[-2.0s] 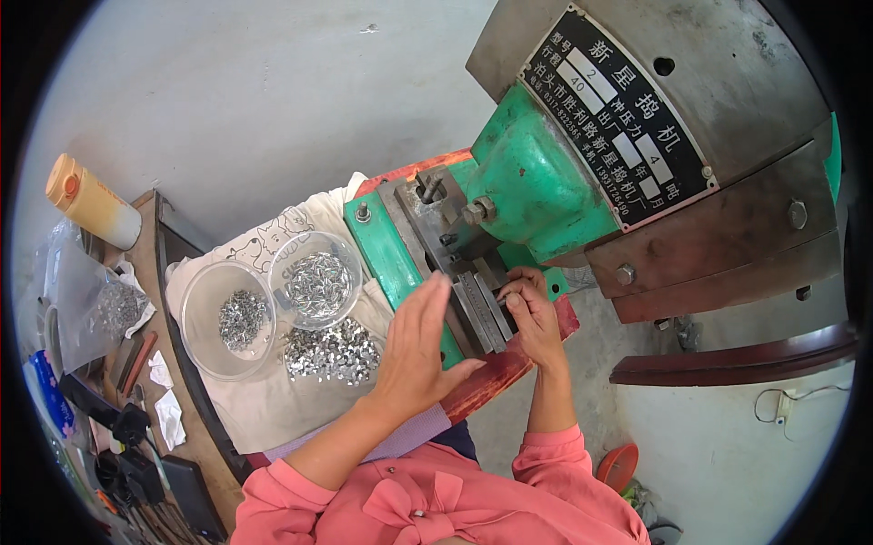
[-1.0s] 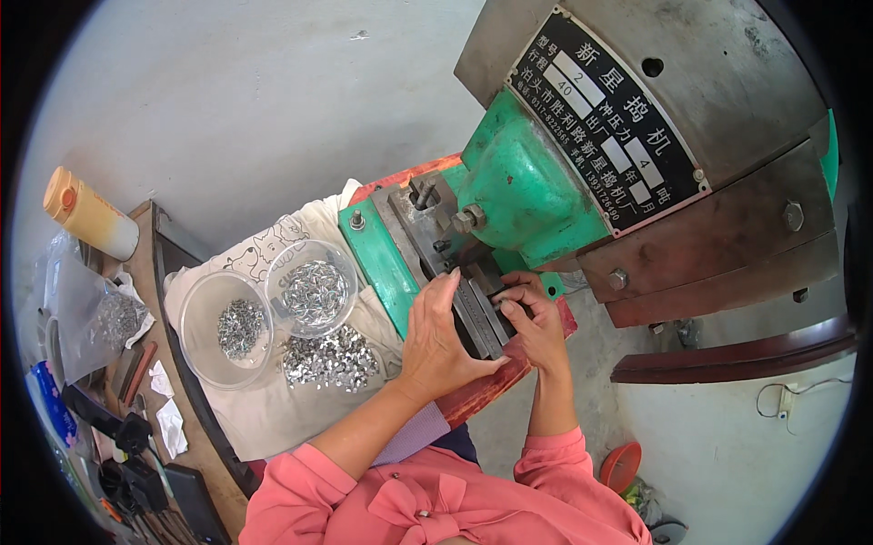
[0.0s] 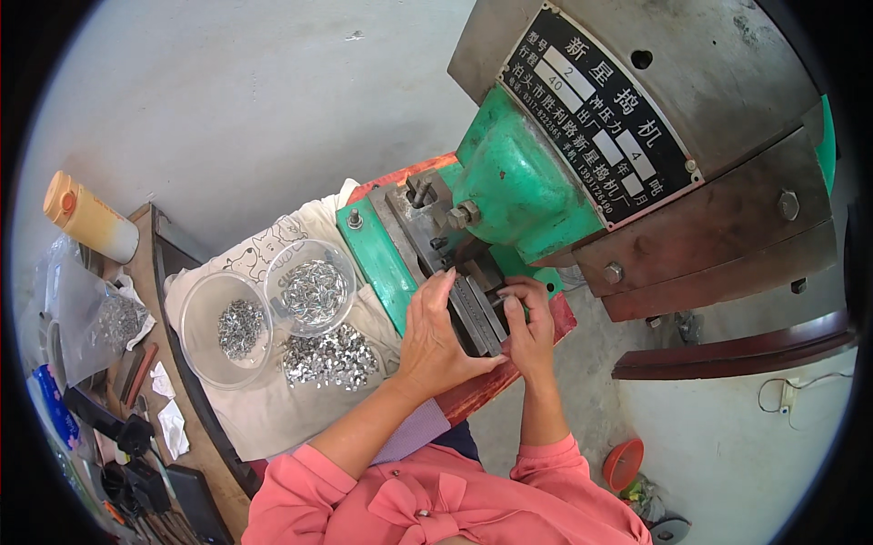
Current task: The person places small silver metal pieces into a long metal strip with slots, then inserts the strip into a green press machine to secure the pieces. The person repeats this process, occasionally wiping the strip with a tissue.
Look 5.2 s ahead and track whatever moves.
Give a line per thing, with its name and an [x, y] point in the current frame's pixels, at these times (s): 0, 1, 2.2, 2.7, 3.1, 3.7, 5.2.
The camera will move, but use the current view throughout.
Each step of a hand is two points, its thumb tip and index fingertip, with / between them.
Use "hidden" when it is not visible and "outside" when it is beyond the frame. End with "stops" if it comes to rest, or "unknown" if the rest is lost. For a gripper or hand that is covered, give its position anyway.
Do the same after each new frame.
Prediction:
slotted metal strip: [487, 311] [482, 313] [482, 317] [483, 317] [485, 318] [490, 335] [494, 343]
flat metal cover bar: [483, 313] [477, 315] [479, 320] [480, 319] [483, 323] [495, 348] [499, 354]
left hand: [494, 354]/[450, 270] [488, 363]/[456, 266] [482, 355]/[454, 270] [465, 359]/[444, 263] [459, 367]/[457, 334] [476, 364]/[488, 328] [473, 365]/[490, 334]
right hand: [503, 301]/[503, 297] [521, 307]/[518, 306] [485, 361]/[505, 355] [485, 360]/[500, 348] [492, 362]/[502, 353] stops

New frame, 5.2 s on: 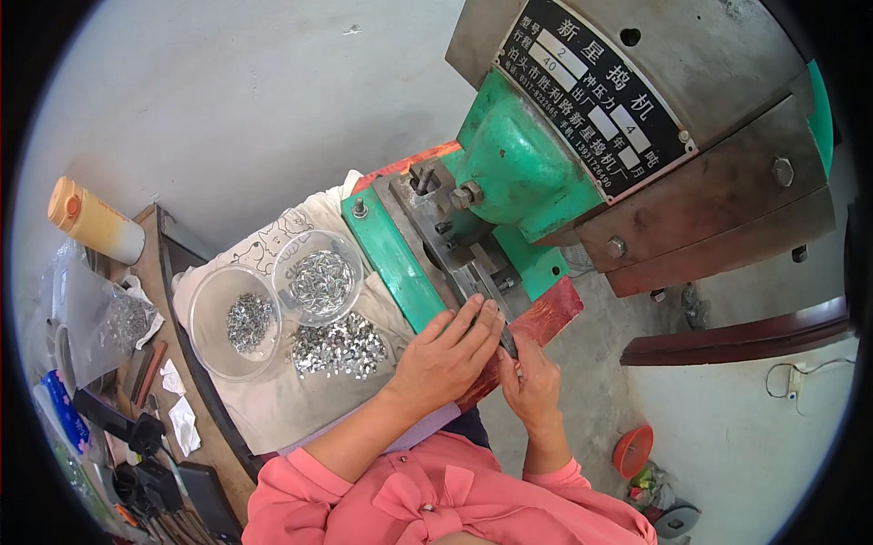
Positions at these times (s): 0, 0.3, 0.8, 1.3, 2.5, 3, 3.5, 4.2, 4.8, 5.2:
slotted metal strip: [501, 327] [510, 349] [521, 384] [387, 421] [358, 412] [341, 418] stops
flat metal cover bar: [506, 338] [514, 356] [530, 393] [402, 418] [362, 409] [347, 415] [357, 431] [360, 441] stops
left hand: [481, 350]/[496, 317] [490, 364]/[505, 331] [500, 400]/[517, 374] [375, 442]/[378, 420] [345, 434]/[340, 409] [333, 435]/[312, 403] [305, 433]/[302, 428] [316, 422]/[310, 425] stops
right hand: [498, 352]/[510, 331] [508, 361]/[515, 344] [522, 397]/[526, 383] [413, 424]/[402, 416] [371, 421]/[370, 402] [365, 421]/[350, 406] [377, 431]/[366, 417] [383, 441]/[371, 429] stops

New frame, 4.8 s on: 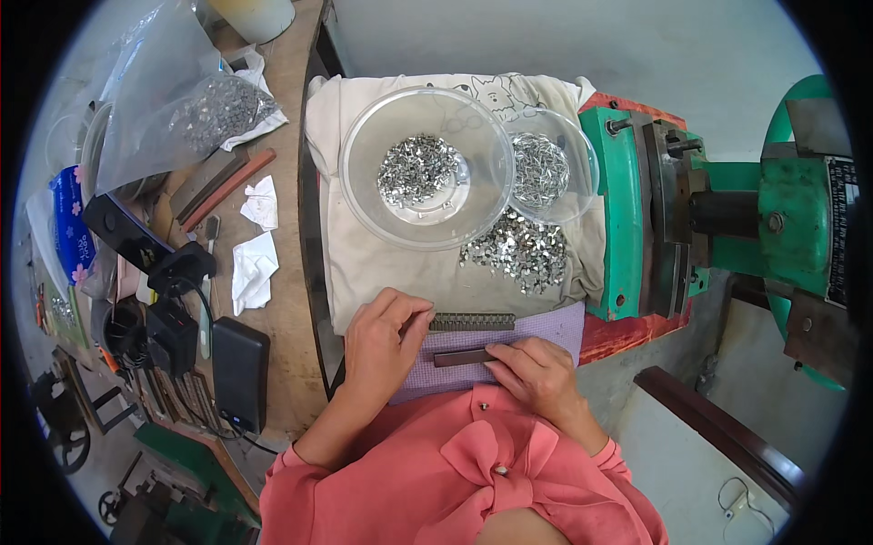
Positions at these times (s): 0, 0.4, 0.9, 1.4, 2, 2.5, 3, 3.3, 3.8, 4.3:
flat metal cover bar: [469, 357] [469, 356] [469, 357] [479, 338] [487, 333] [471, 322] [469, 324] [470, 323] [469, 323] [468, 333]
left hand: [425, 316]/[423, 307] [432, 316]/[426, 314] [430, 314]/[429, 307] [417, 321]/[415, 311] [423, 320]/[415, 312] [419, 313]/[408, 315] [426, 323]/[414, 324] [428, 326]/[415, 329] [426, 322]/[414, 320] [427, 347]/[422, 335]
right hand: [492, 365]/[494, 349] [492, 365]/[493, 350] [491, 365]/[493, 350] [502, 352]/[506, 333] [509, 344]/[514, 326] [495, 336]/[498, 318] [487, 338]/[490, 318] [498, 335]/[507, 308] [501, 330]/[512, 304] [502, 342]/[508, 325]

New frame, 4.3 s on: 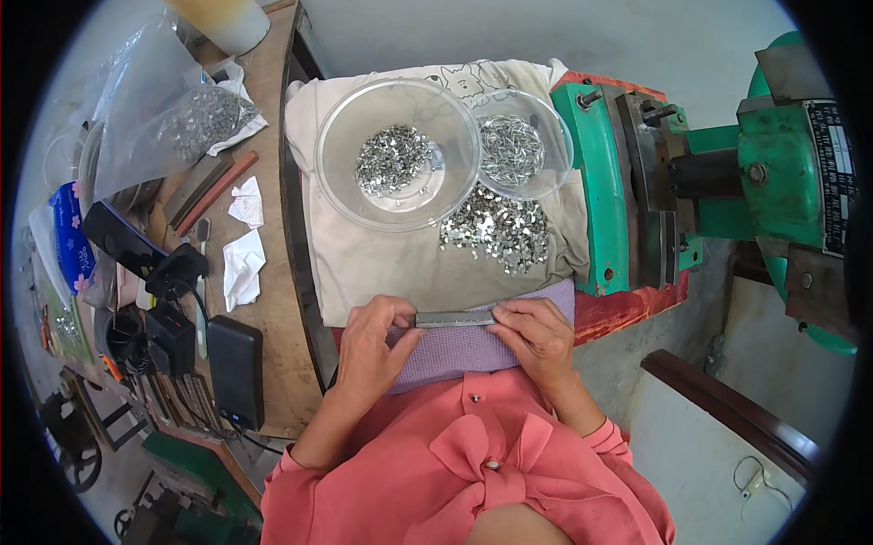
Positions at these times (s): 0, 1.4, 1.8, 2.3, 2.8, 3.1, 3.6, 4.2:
slotted metal strip: [450, 320] [658, 299] [650, 299] [641, 274] [654, 266] stops
flat metal cover bar: [457, 319] [658, 304] [651, 304] [640, 276] [653, 271] stops
left hand: [417, 335]/[411, 322] [659, 258]/[658, 253] [642, 269]/[643, 259] [624, 271]/[657, 246] [630, 266]/[655, 246] stops
right hand: [492, 327]/[497, 308] [644, 316]/[661, 314] [637, 309]/[653, 307] [630, 289]/[650, 288] [669, 265]/[670, 250] [663, 243]/[659, 236] [663, 240]/[653, 242] [665, 240]/[652, 244]

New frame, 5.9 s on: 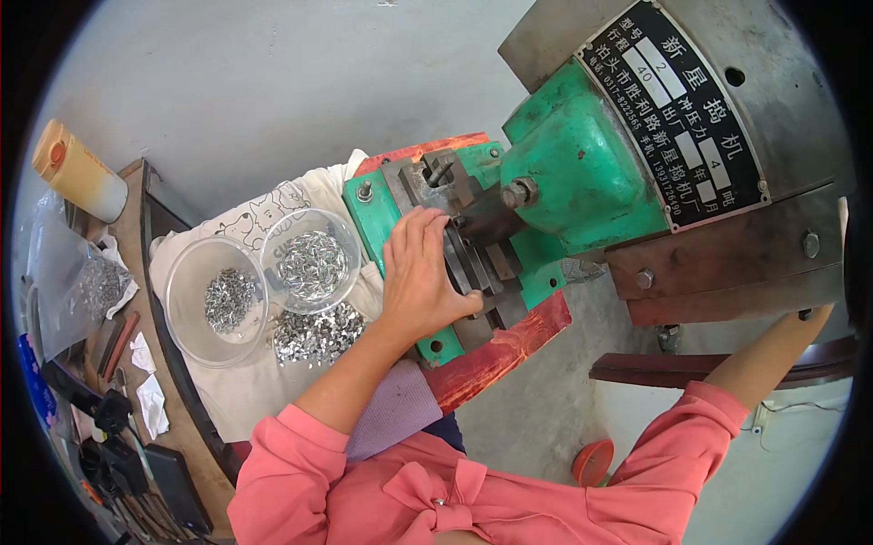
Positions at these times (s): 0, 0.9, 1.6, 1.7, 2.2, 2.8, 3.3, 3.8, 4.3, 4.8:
slotted metal strip: [469, 262] [469, 251] [471, 254] [471, 256] [475, 276] [480, 300] [488, 299] [494, 291] [497, 288] [484, 297]
flat metal cover bar: [465, 264] [465, 254] [466, 257] [467, 258] [471, 279] [475, 302] [482, 301] [490, 295] [493, 292] [485, 303]
steel clamp die block: [468, 263] [466, 254] [468, 257] [468, 258] [474, 277] [474, 302] [486, 298] [493, 288] [496, 288] [478, 300]
green press flywheel: hidden [837, 213] [838, 215] [838, 215] [838, 216] [830, 209] [796, 185] [691, 139] stops
left hand: [465, 290]/[444, 218] [468, 279]/[442, 205] [469, 283]/[443, 210] [467, 283]/[441, 210] [470, 303]/[450, 229] [467, 338]/[448, 263] [474, 345]/[450, 270] [482, 331]/[459, 253] [486, 325]/[468, 250] [462, 314]/[456, 258]
right hand: [825, 251]/[823, 247] [765, 272]/[764, 268] [791, 261]/[788, 257] [770, 268]/[767, 264] [783, 264]/[780, 260] [701, 272]/[703, 265] [518, 276]/[511, 281] [529, 265]/[527, 273] [528, 274]/[529, 269] [487, 339]/[512, 343]

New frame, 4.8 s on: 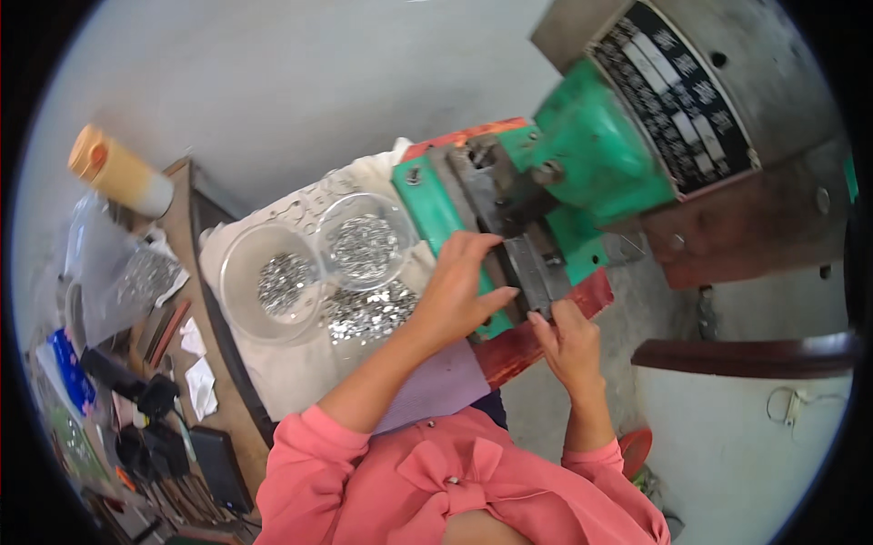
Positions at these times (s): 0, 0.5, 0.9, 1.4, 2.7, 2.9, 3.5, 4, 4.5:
slotted metal strip: [529, 277] [520, 375] [319, 297] [340, 356] hidden hidden hidden [383, 402] hidden
flat metal cover bar: [531, 282] [521, 383] [321, 294] [437, 360] [387, 380] stops
white tissue: [201, 387] [201, 387] [201, 387] [201, 387] [201, 387] [200, 393] [194, 448] [223, 438] [251, 427]
left hand: [508, 292]/[502, 239] [497, 343]/[509, 347] [308, 316]/[312, 286] [318, 377]/[330, 358] [373, 415]/[356, 395] [368, 413]/[355, 390] [363, 417]/[352, 399] [370, 418]/[357, 402] [368, 418]/[367, 408]
right hand: [532, 318]/[556, 322] [533, 401]/[537, 390] [361, 281]/[359, 265] [450, 344]/[450, 341] [229, 397]/[227, 376] [211, 416]/[196, 371] [202, 449]/[186, 440] outside [252, 415]/[246, 404]

